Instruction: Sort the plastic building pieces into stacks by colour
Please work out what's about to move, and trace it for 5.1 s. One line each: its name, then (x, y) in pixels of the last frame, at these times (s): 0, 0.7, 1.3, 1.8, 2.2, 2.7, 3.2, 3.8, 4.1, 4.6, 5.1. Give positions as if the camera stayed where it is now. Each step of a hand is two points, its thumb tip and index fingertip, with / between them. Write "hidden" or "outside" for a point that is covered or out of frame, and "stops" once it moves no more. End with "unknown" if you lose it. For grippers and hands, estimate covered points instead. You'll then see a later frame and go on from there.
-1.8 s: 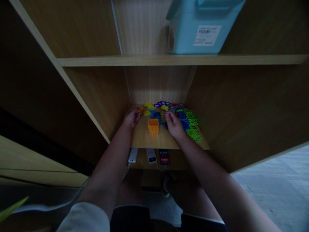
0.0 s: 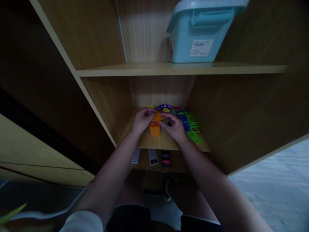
orange building piece: (157, 117) (155, 124) stops
left hand: (156, 112)/(156, 113) (154, 132)/(152, 118) stops
right hand: (159, 123)/(160, 115) (159, 127)/(159, 122) stops

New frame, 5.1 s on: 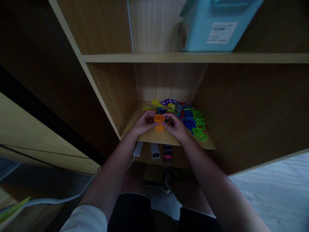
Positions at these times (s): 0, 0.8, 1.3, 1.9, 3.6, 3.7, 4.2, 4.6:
stack of orange building pieces: (159, 124) (159, 124) (159, 124) (160, 123) hidden hidden (131, 113) (131, 113)
orange building piece: (159, 117) (160, 117) (160, 117) (159, 117) hidden hidden (131, 107) (131, 108)
left hand: (158, 125)/(156, 114) (156, 125)/(155, 113) (158, 129)/(157, 115) (151, 119)/(151, 112) (155, 192)/(152, 193) (154, 192)/(152, 193) (153, 191)/(151, 191) (154, 191)/(151, 190)
right hand: (162, 122)/(162, 117) (168, 119)/(167, 114) (163, 129)/(165, 113) (160, 132)/(164, 112) unknown

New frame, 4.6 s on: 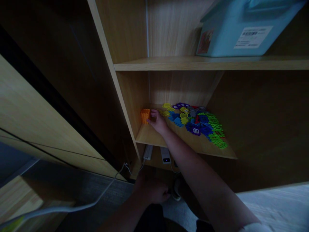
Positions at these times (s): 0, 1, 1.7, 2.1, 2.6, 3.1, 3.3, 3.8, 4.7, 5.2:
yellow building piece: hidden hidden hidden hidden (158, 113) (157, 122) (157, 127) (157, 127) (168, 129) (170, 130)
yellow building piece: (166, 113) (166, 113) (166, 113) (166, 113) (166, 114) (164, 124) (166, 127) (168, 127) (174, 132) (174, 128)
left hand: (169, 198)/(165, 197) (167, 198)/(164, 198) (167, 198)/(164, 198) (166, 197)/(162, 196) (165, 197)/(162, 196) (167, 200)/(165, 199) (170, 197)/(168, 198) (165, 140)/(166, 139) (165, 131)/(167, 131) (169, 135)/(168, 126)
right hand: (147, 120)/(151, 110) (146, 119)/(149, 111) (145, 122)/(149, 111) (152, 117)/(154, 113) (155, 120)/(155, 114) (158, 129)/(156, 127) (165, 130)/(165, 124) (168, 130)/(168, 123) (177, 136)/(177, 133) (177, 133)/(177, 127)

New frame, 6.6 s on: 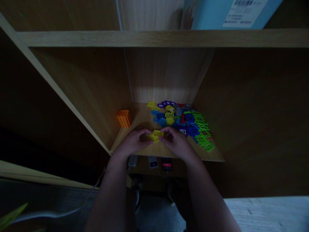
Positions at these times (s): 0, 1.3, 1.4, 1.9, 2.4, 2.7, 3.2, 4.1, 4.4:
left hand: (152, 142)/(153, 136) (151, 139)/(153, 139) (150, 139)/(153, 139) (151, 137)/(152, 135) (155, 137)/(156, 130) (155, 137)/(153, 133) (155, 138)/(154, 137) stops
right hand: (161, 138)/(161, 133) (164, 137)/(159, 139) stops

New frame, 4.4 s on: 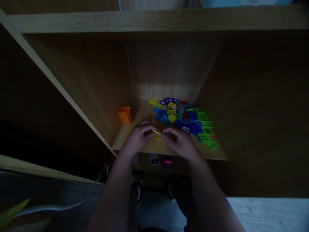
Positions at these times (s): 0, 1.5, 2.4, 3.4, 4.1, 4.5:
yellow building piece: (172, 119) (172, 119) (172, 119) (172, 119) (160, 120) (159, 130)
left hand: (157, 134)/(158, 133) (151, 133)/(154, 134) (152, 138)/(154, 135) (150, 134)/(154, 133) (152, 130)/(154, 120) (153, 131)/(153, 129)
right hand: (163, 136)/(161, 135) (162, 138)/(162, 136) (163, 139)/(162, 133) (166, 131)/(166, 126) (166, 134)/(159, 125) (166, 134)/(163, 128)

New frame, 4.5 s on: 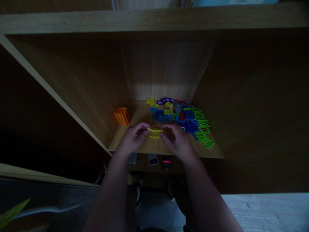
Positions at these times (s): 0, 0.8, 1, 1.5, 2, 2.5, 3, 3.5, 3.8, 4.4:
left hand: (149, 131)/(150, 130) (151, 133)/(151, 131) (152, 134)/(152, 133) (153, 135)/(152, 134) (152, 133)/(148, 134) (152, 134)/(150, 134) (153, 134)/(152, 134) (152, 135)/(153, 135) (153, 135)/(154, 134) (154, 137)/(152, 131)
right hand: (162, 134)/(159, 128) (161, 135)/(158, 132) (162, 134)/(158, 133) (160, 135)/(157, 132) (159, 136)/(158, 128) (160, 135)/(158, 129) (162, 135)/(160, 133) (160, 136)/(157, 131) (159, 135)/(156, 134) (161, 135)/(157, 135)

